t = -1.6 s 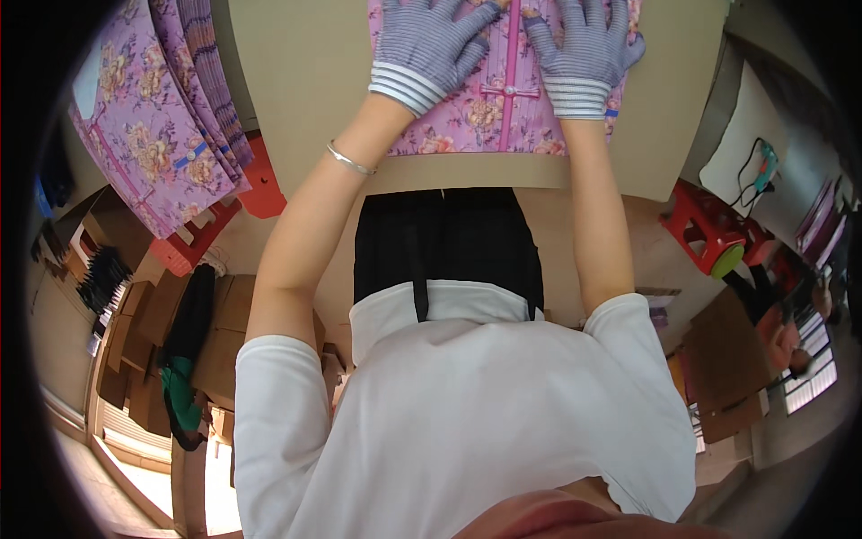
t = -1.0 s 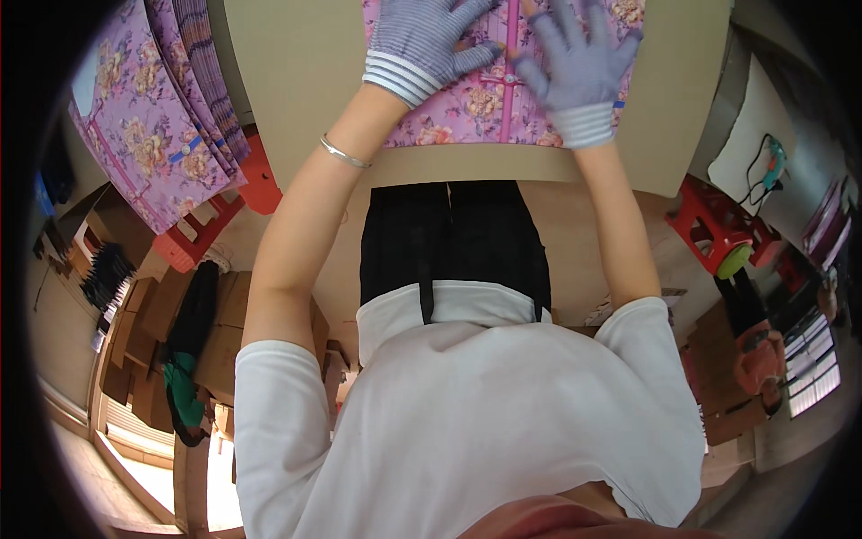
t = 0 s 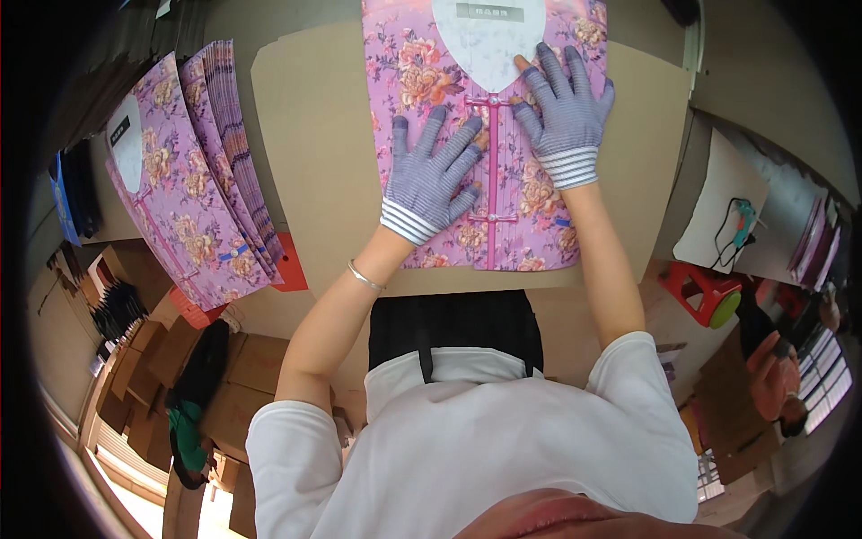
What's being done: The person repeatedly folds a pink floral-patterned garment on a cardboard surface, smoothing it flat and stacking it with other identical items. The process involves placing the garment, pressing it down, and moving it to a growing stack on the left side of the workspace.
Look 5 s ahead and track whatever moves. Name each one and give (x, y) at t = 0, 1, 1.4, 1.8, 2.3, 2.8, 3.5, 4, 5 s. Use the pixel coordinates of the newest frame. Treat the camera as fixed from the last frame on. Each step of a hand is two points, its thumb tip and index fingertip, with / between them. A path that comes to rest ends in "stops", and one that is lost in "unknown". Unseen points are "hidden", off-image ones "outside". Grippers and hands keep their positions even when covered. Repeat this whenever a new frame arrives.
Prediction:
pink floral paper garment: (493, 128) (504, 120) (500, 121) (496, 121) (494, 121) (480, 124) (472, 156) (470, 186) (490, 198)
left hand: (473, 188)/(477, 147) (477, 174)/(479, 135) (478, 172)/(479, 134) (478, 170)/(477, 136) (478, 174)/(494, 134) (468, 178)/(485, 140) (460, 207)/(485, 175) (460, 241)/(481, 211) (464, 85)/(503, 37)
right hand: (516, 101)/(520, 59) (525, 84)/(530, 49) (519, 80)/(519, 45) (518, 78)/(519, 44) (514, 113)/(520, 73) (535, 27)/outside (503, 305)/(508, 267) (538, 127)/(535, 85) (553, 124)/(530, 85)

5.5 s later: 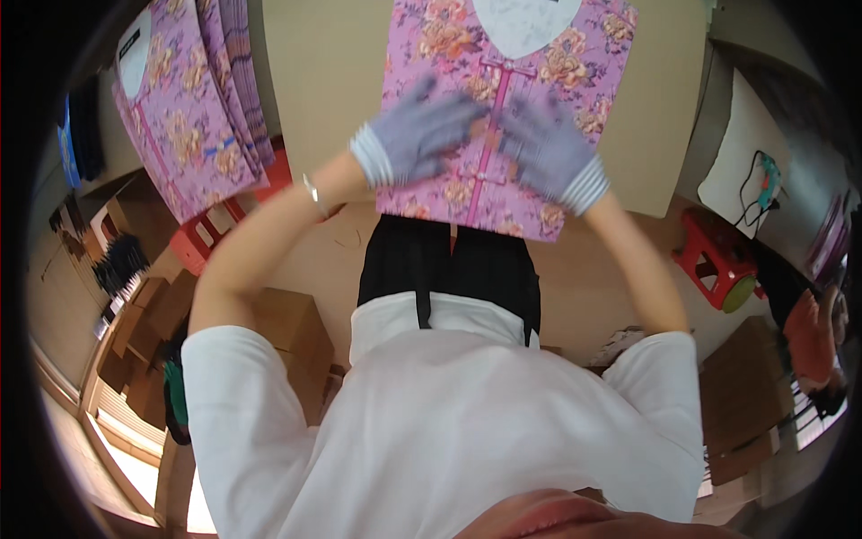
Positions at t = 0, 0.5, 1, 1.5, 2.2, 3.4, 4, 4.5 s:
pink floral paper garment: (501, 97) (510, 93) (508, 80) (175, 119) stops
pink floral paper garment: (488, 61) (488, 61) (488, 61) (488, 61) (473, 68) (493, 80) (481, 81) (476, 83)
left hand: (440, 160)/(477, 120) (341, 198)/(352, 200) (375, 167)/(383, 165) (180, 218)/(168, 208) (388, 157)/(371, 114) (274, 125)/(263, 97) (328, 113)/(313, 60) (403, 91)/(381, 47)
right hand: (515, 164)/(492, 129) (595, 224)/(581, 215) (572, 194)/(564, 181) (282, 160)/(275, 143) (668, 123)/(692, 122) (714, 166)/(726, 138) (634, 116)/(645, 78) (576, 98)/(597, 59)

